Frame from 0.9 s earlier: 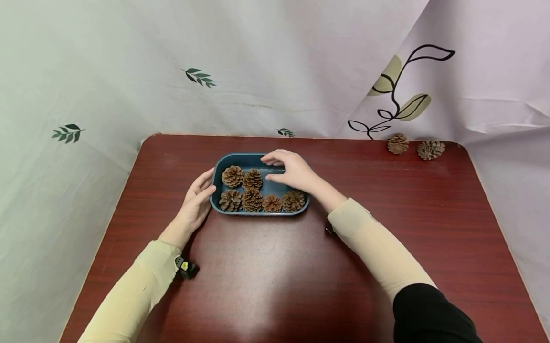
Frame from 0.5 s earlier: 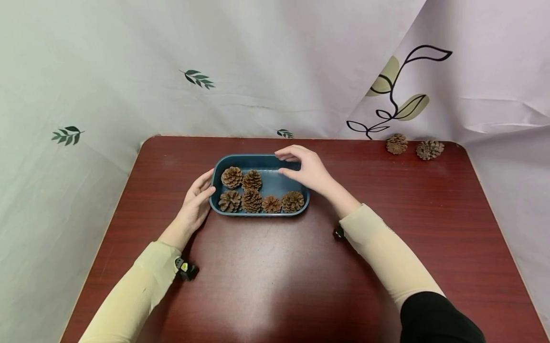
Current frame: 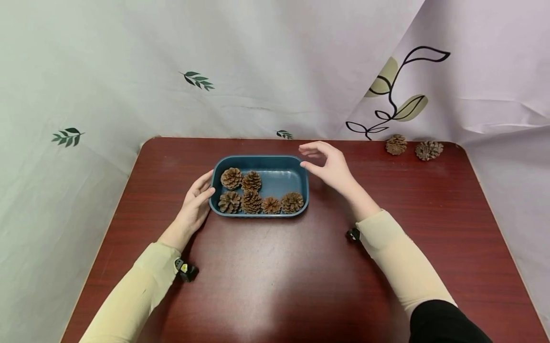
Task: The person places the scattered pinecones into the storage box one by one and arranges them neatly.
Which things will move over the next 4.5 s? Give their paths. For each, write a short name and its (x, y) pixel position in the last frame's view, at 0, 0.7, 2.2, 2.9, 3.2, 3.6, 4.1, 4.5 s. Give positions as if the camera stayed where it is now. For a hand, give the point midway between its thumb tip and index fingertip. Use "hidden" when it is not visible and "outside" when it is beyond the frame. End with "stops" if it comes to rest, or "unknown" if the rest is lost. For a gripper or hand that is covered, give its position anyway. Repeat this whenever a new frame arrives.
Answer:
right hand: (297, 155) (336, 155) (389, 156) (405, 147) (406, 140) (404, 138) stops

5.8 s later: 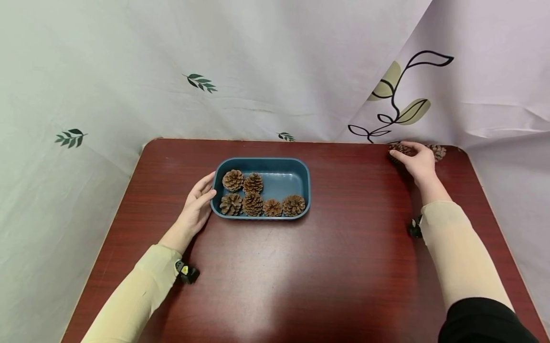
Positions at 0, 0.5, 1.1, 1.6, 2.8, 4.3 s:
brown pinecone: (401, 151) (401, 153) (389, 155) (374, 155) (328, 159) (281, 175)
right hand: (398, 144) (396, 148) (387, 149) (370, 150) (321, 155) (271, 175)

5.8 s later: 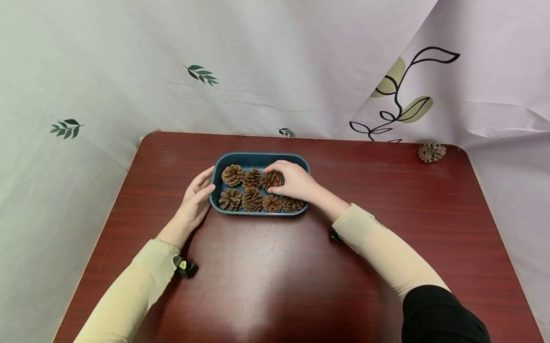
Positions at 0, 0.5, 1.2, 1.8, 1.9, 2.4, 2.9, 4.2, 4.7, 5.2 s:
right hand: (260, 181) (261, 183) (260, 179) (275, 170) (280, 168) (314, 161) (353, 156) (404, 168) (422, 171) (440, 171)

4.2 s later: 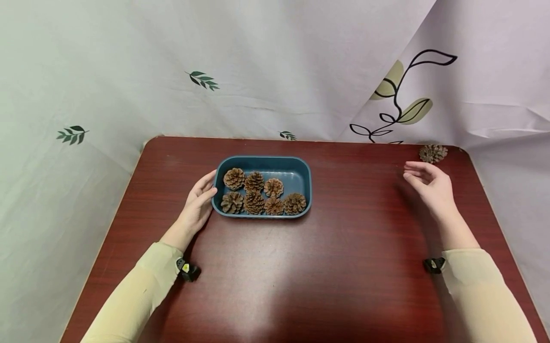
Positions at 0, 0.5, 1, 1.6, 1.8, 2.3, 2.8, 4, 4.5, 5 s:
dark gray-brown pinecone: (433, 153) (433, 153) (433, 153) (433, 153) (433, 153) (433, 153) (433, 153) (433, 153) (433, 153) (420, 153)
right hand: (405, 169) (422, 173) (440, 172) (448, 171) (448, 168) (447, 161) (444, 152) (439, 153) (439, 154) (429, 151)

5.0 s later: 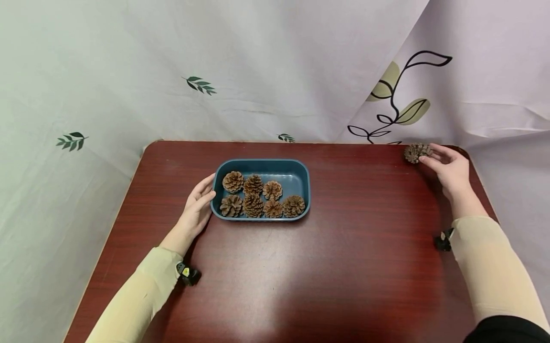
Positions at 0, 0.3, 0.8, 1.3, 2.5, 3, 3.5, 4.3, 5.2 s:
dark gray-brown pinecone: (418, 153) (408, 152) (391, 152) (371, 156) (317, 169) (304, 173) (297, 175) (295, 181) (294, 184)
right hand: (427, 151) (416, 149) (399, 149) (376, 152) (319, 165) (304, 170) (294, 173) (288, 180) (285, 184)

